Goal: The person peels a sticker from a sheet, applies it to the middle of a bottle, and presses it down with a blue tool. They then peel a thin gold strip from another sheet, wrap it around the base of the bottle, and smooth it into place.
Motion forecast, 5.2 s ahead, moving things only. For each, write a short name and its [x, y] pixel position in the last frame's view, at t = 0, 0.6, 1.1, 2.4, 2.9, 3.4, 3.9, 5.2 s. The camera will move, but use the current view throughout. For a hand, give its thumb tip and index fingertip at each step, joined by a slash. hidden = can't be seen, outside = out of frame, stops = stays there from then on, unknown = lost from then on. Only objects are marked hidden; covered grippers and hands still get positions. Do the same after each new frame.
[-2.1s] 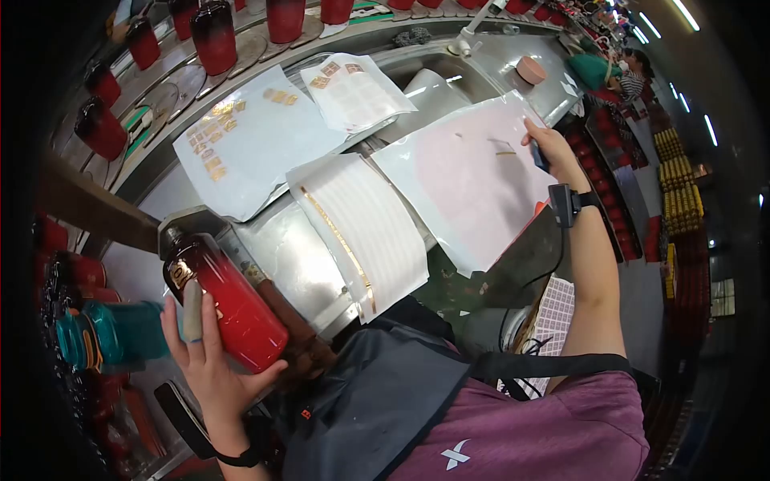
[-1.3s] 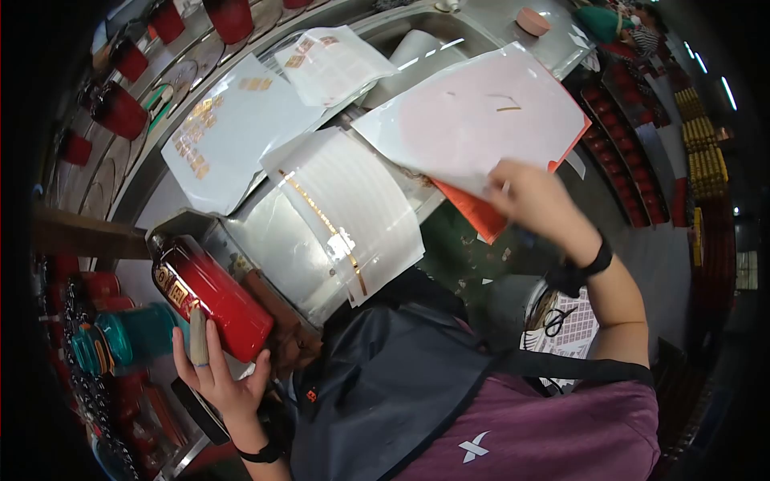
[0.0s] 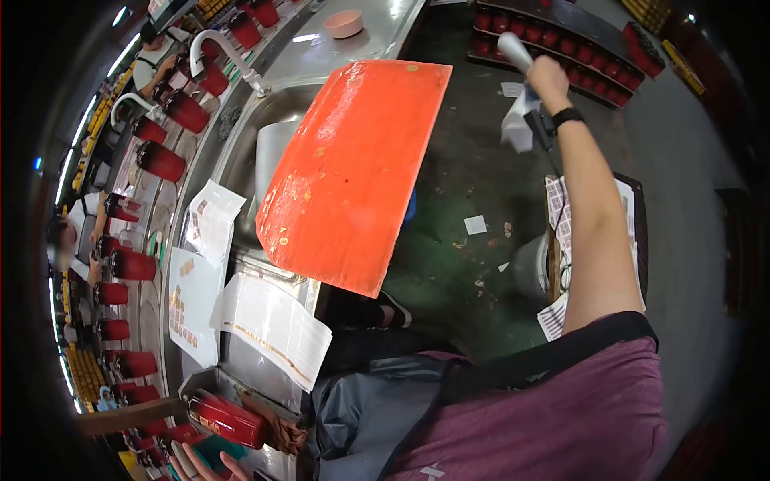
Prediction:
blue plastic scraper: hidden hidden hidden hidden [172, 90] [225, 65] hidden hidden
white sheet of gold band decals: [274, 150] [274, 150] [279, 160] [211, 182] [159, 186] [192, 160] [200, 162] [315, 172]
white sheet of gold band decals: hidden hidden hidden hidden [125, 139] [151, 120] [177, 107] hidden
left hand: [222, 452]/[182, 443] [210, 445]/[183, 439] [221, 457]/[203, 454] [202, 452]/[182, 447] [156, 318]/[143, 298] [194, 193]/[162, 160] [185, 179]/[173, 162] [328, 276]/[318, 267]
right hand: [533, 69]/[536, 68] [418, 42]/[422, 51] [268, 136]/[277, 130] [188, 127]/[191, 119] [146, 104]/[140, 102] [187, 76]/[182, 75] [219, 60]/[214, 57] [409, 65]/[390, 57]

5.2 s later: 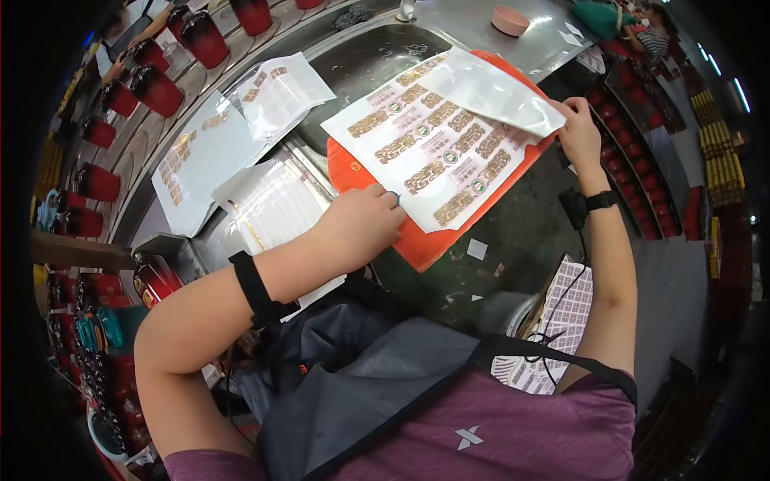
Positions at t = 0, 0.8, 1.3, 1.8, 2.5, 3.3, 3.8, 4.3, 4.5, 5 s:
blue plastic scraper: hidden hidden [502, 169] [440, 238] [476, 190] [502, 163] [571, 122] [542, 113] hidden hidden
white sheet of gold band decals: [439, 138] [444, 131] [436, 122] [420, 125] [428, 113] [459, 81] [503, 79] [489, 61] [492, 30] [370, 63]
left hand: [391, 235]/[387, 221] [342, 145]/[326, 126] [338, 119]/[338, 123] [346, 129]/[343, 135] [356, 143]/[342, 114] [320, 204]/[320, 168] [219, 220]/[227, 161] [131, 309]/[119, 268] [123, 327]/[115, 293] [122, 357]/[113, 328]
right hand: [560, 117]/[553, 98] [557, 83]/[559, 80] [462, 134]/[470, 118] [400, 212]/[410, 186] [430, 175]/[435, 180] [460, 137]/[477, 101] [548, 79]/[558, 78] [527, 84]/[530, 81] [538, 40]/[538, 40] [409, 46]/[400, 46]

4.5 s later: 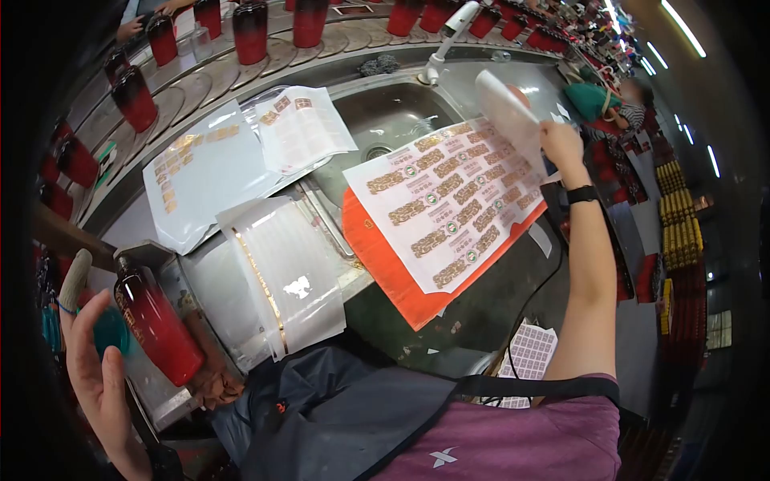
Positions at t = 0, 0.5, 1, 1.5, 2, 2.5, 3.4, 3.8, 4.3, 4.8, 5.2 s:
blue plastic scraper: hidden hidden hidden [424, 170] [407, 174] [368, 223] [222, 443] [219, 387] [216, 371] stops
white sheet of gold band decals: [511, 118] [397, 123] [370, 140] [356, 143] [356, 143] [356, 143] hidden hidden hidden hidden hidden
gold band sticker with green round emblem: [404, 172] [404, 172] [404, 172] [388, 182] [380, 181] [338, 235] [221, 417] [171, 374] [168, 348] stops
left hand: [108, 347]/[100, 300] [101, 379]/[89, 339] [100, 385]/[93, 354] [103, 379]/[98, 350] [109, 396]/[103, 364] [106, 390]/[101, 362] [213, 428]/[205, 422] [147, 395]/[148, 400] [144, 368]/[144, 370] [144, 363]/[146, 362] [144, 361]/[147, 360]
right hand: [544, 131]/[542, 131] [433, 114]/[424, 112] [403, 133]/[395, 137] [398, 183]/[379, 159] [379, 191]/[366, 165] [387, 158]/[380, 152] [205, 425]/[196, 414] [187, 356]/[188, 348] [186, 334]/[190, 330] [183, 332]/[185, 327] [181, 331]/[184, 327]

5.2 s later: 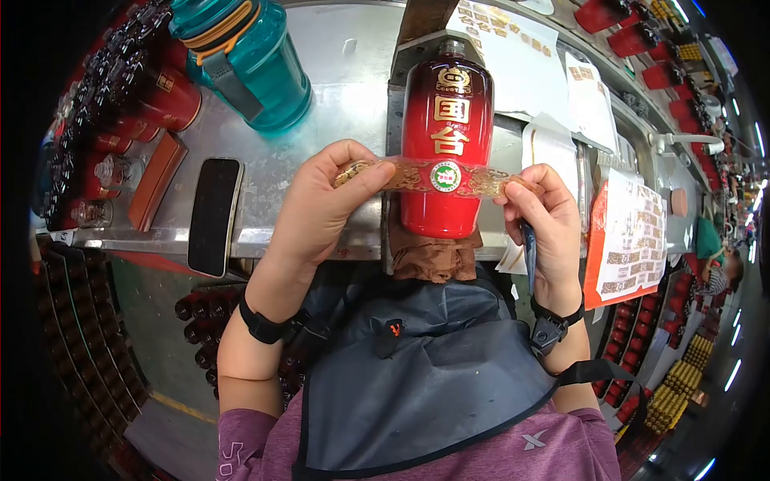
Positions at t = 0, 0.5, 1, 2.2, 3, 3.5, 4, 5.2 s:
blue plastic scraper: [529, 250] [527, 250] [520, 241] [522, 238] [526, 241] [529, 241] [526, 243] [516, 216]
gold band sticker with green round emblem: [445, 177] [444, 178] [443, 177] [449, 178] [457, 179] [464, 179] [466, 180] [456, 181]
left hand: [384, 167]/[381, 169] [384, 166]/[382, 168] [379, 143]/[359, 108] [465, 217]/[406, 99] [462, 153]/[417, 98] [470, 173]/[434, 107] [466, 172]/[435, 108] [450, 165]/[435, 122]
right hand: [510, 185]/[517, 184] [509, 184]/[515, 185] [503, 175]/[499, 171] [499, 177]/[492, 181] [500, 178]/[494, 181] [506, 177]/[498, 180] [502, 178]/[493, 182] [531, 160]/[499, 174]

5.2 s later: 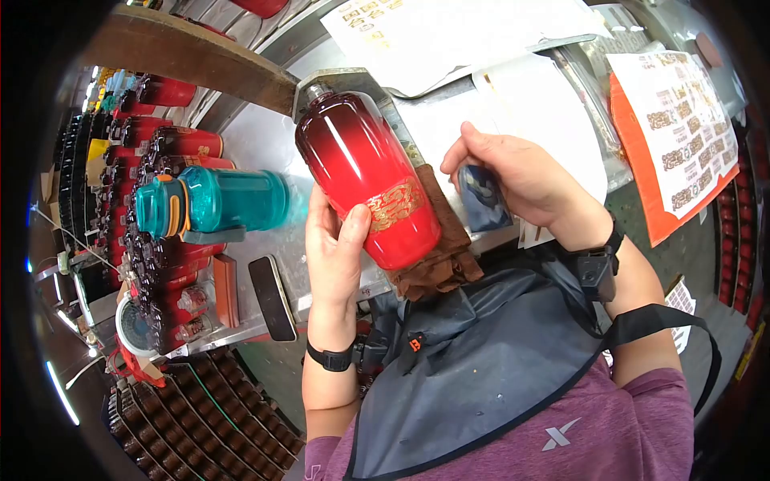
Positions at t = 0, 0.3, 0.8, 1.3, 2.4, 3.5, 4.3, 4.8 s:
blue plastic scraper: [481, 197] [416, 199] [456, 167] [435, 190] [456, 169] [477, 164] [455, 191] [452, 184]
gold band sticker with green round emblem: [390, 206] [381, 221] [390, 203] hidden [376, 211] [375, 211] [387, 211] [390, 209]
right hand: [462, 128]/[440, 164] [420, 201]/[400, 168] [453, 163]/[448, 149] [437, 190]/[428, 170] [459, 163]/[444, 139] [481, 154]/[469, 131] [456, 182]/[440, 167] [452, 173]/[438, 157]

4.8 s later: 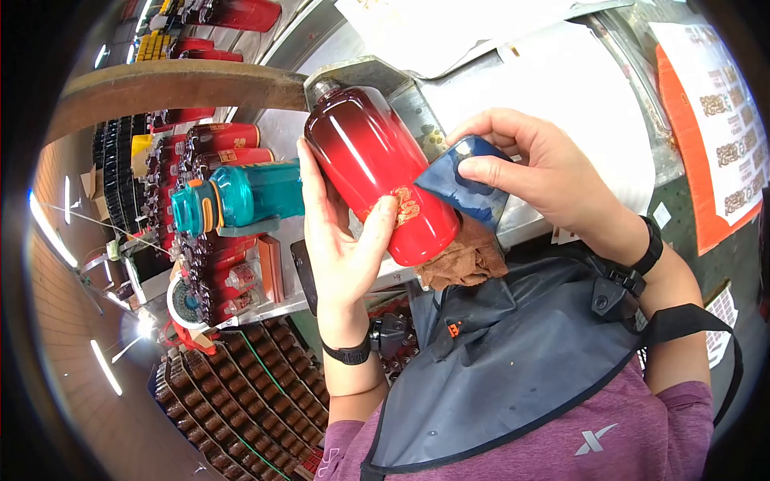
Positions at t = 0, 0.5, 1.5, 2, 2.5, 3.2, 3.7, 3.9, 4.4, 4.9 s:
blue plastic scraper: [467, 180] [472, 192] [458, 182] [458, 169] [467, 174] [473, 174] [425, 169] [415, 179] [438, 130] [439, 220]
gold band sticker with green round emblem: [404, 206] [404, 204] [388, 206] [379, 210] [379, 212] [403, 203] [388, 213] [388, 213] [390, 207] [392, 205]
left hand: [390, 199]/[301, 139] [390, 200]/[301, 140] [404, 200]/[305, 141] [411, 194]/[306, 143] [411, 188]/[305, 141] [379, 187]/[300, 143] [445, 276]/[315, 170] [432, 248]/[314, 171] [431, 241]/[308, 175] [434, 242]/[312, 181]
right hand: [464, 170]/[452, 150] [472, 182]/[460, 162] [454, 170]/[437, 152] [453, 162]/[435, 143] [463, 157]/[448, 143] [473, 173]/[459, 139] [427, 184]/[417, 154] [421, 192]/[403, 163] [438, 152]/[421, 124] [456, 235]/[424, 217]

